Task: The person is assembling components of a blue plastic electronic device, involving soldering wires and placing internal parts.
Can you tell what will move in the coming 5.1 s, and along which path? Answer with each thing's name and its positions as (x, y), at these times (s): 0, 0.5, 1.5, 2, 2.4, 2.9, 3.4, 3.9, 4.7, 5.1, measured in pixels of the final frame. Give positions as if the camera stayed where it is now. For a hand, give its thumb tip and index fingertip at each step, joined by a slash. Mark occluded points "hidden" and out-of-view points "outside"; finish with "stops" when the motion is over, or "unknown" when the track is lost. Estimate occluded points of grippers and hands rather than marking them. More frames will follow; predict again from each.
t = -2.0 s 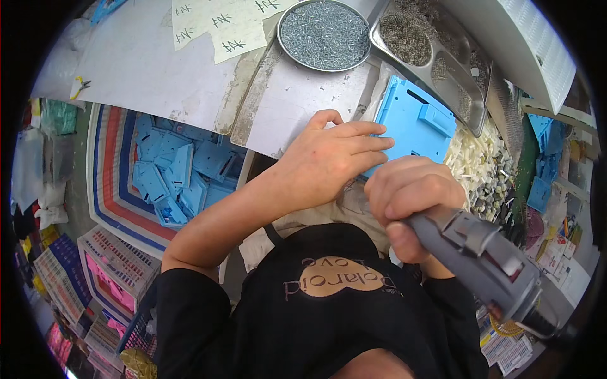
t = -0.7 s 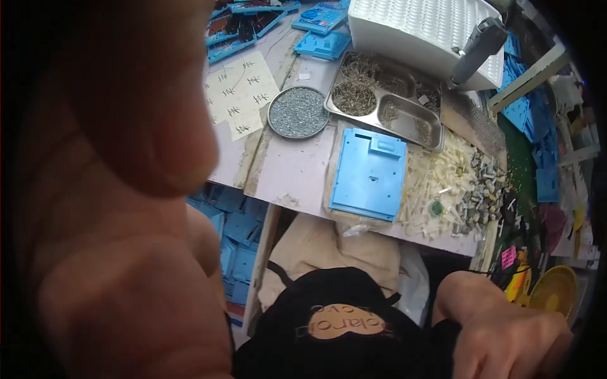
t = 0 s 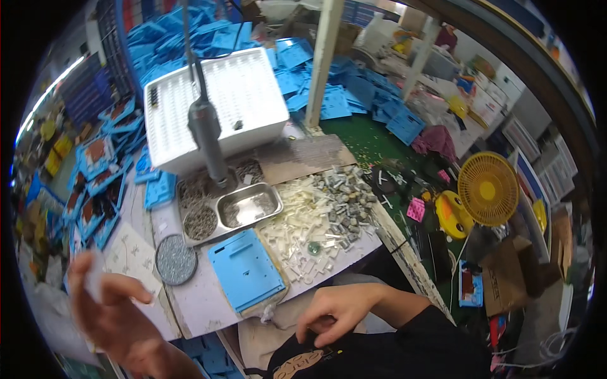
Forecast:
left hand: (148, 344)/(74, 257) (268, 288)/(251, 258) (239, 331)/(242, 335) (233, 355)/(251, 356) (277, 337)/(273, 344) (259, 351)/(285, 346) (316, 352)/(330, 336) (250, 310)/(238, 292) (93, 337)/(94, 338) (96, 329)/(94, 324)
right hand: (320, 346)/(307, 341) (281, 356)/(274, 349) (284, 329)/(290, 327) (283, 328)/(291, 326) (284, 330)/(290, 327) (284, 329)/(291, 327) (299, 322)/(298, 320) (308, 312)/(311, 313) (297, 325)/(303, 323) (292, 336)/(294, 331)

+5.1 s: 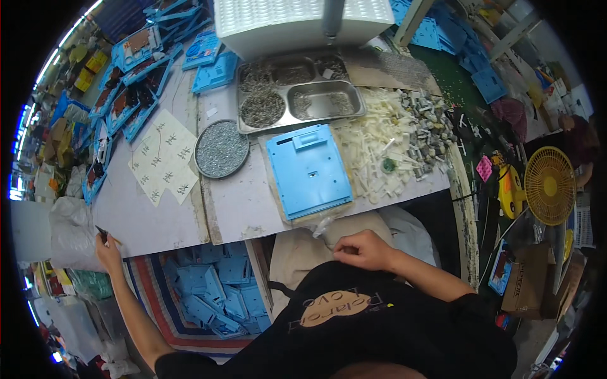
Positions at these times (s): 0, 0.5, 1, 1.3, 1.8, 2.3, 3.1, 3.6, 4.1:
yellow-handled pliers: (105, 237) (404, 238) (370, 217) (484, 214) (577, 245) (565, 236) (571, 197) hidden hidden
left hand: (112, 232)/(111, 227) (337, 230)/(344, 215) (297, 208)/(267, 178) (307, 193)/(284, 159) (335, 199)/(325, 167) (340, 201)/(337, 175) (325, 202)/(325, 177) (314, 185)/(306, 153) (323, 211)/(317, 183)
right hand: (338, 257)/(340, 252) (338, 253)/(337, 254) (322, 236)/(327, 255) (449, 226)/(447, 226) (572, 252)/(573, 257) (565, 241)/(564, 245) (564, 206)/(565, 210) (573, 229)/(577, 229) (559, 200)/(564, 194)

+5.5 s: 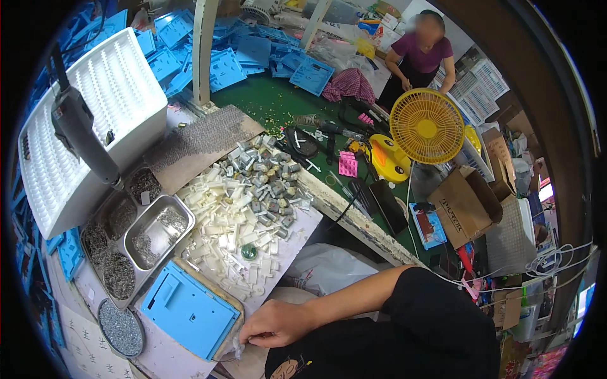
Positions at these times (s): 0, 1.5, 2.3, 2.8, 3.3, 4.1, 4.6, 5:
left hand: outside/(299, 350) (286, 353)/(282, 324) (286, 348)/(284, 319) (288, 344)/(287, 315) (222, 335)/(218, 315) (193, 336)/(188, 330) (186, 323)/(182, 316) (189, 347)/(184, 339)
right hand: (256, 343)/(246, 341) (207, 340)/(203, 337) (204, 340)/(202, 335) (208, 341)/(201, 337) (249, 248)/(219, 238) (226, 320)/(216, 315) (212, 332)/(212, 325) (212, 328)/(207, 320)

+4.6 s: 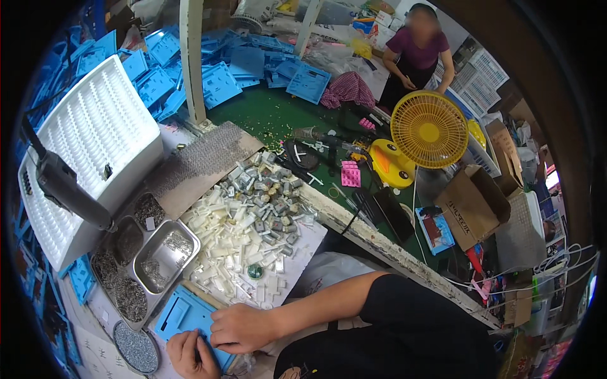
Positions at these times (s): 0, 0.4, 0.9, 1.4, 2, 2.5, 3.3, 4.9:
left hand: (198, 341)/(194, 335) (202, 363)/(196, 356) (212, 360)/(207, 357) (221, 362)/(212, 358) (222, 363)/(214, 359) (221, 361)/(213, 359) (211, 357)/(205, 353) (216, 356)/(209, 352)
right hand: (224, 348)/(223, 342) (223, 346)/(218, 338) (217, 359)/(226, 351) (223, 368)/(232, 359) (227, 368)/(235, 360) (225, 366)/(235, 357) (218, 361)/(227, 352) (222, 358)/(226, 349)

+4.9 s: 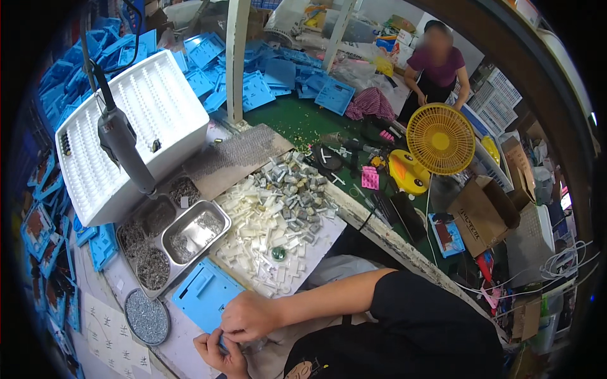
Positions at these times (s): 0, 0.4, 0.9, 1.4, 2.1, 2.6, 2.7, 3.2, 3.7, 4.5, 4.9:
grey electric screwdriver: (124, 151) (124, 151) (124, 151) (124, 151) (137, 242) (148, 228) (146, 197) (147, 192) (175, 214) (177, 211) (194, 213)
left hand: (225, 337)/(218, 332) (232, 342)/(210, 330) (224, 337)/(196, 323) (203, 319)/(173, 305) (215, 311)/(198, 296) (210, 278)/(198, 268) (209, 277)/(204, 274) (156, 300)/(152, 298) (150, 325)/(146, 326) (159, 314)/(139, 297) (184, 288)/(170, 279)
right hand: (231, 336)/(237, 328) (225, 278)/(220, 265) (213, 280)/(200, 269) (216, 281)/(202, 271) (121, 220)/(114, 199) (157, 255)/(141, 232) (155, 268)/(140, 238) (158, 243)/(149, 222) (184, 241)/(174, 227) (171, 255)/(172, 245) (186, 218)/(175, 209)

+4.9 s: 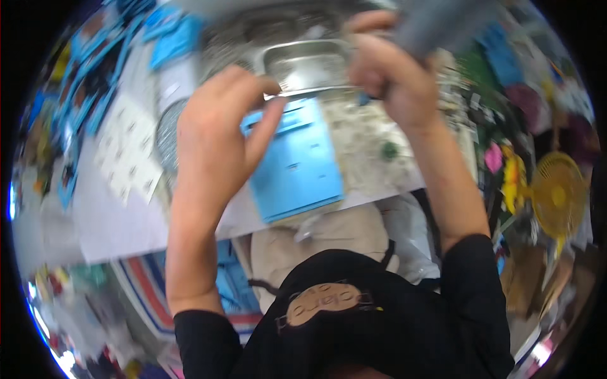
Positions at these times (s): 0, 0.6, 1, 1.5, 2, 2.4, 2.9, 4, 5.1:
grey electric screwdriver: (427, 33) (428, 65) (427, 71) (428, 82) (420, 49) (429, 62) (450, 68) (437, 132) outside
left hand: (280, 118)/(269, 98) (299, 148)/(290, 114) (298, 148)/(289, 114) (299, 145)/(291, 112) (298, 146)/(290, 112) (333, 134)/(330, 132) (349, 139)/(346, 113) (302, 134)/(291, 104) (166, 266)/(150, 268)
right hand: (359, 39)/(343, 23) (350, 77)/(334, 61) (339, 86)/(329, 72) (362, 97)/(337, 73) (363, 58)/(326, 39) (382, 70)/(338, 42) (442, 70)/(383, 24) (370, 146)/(359, 126) (364, 143)/(361, 119)

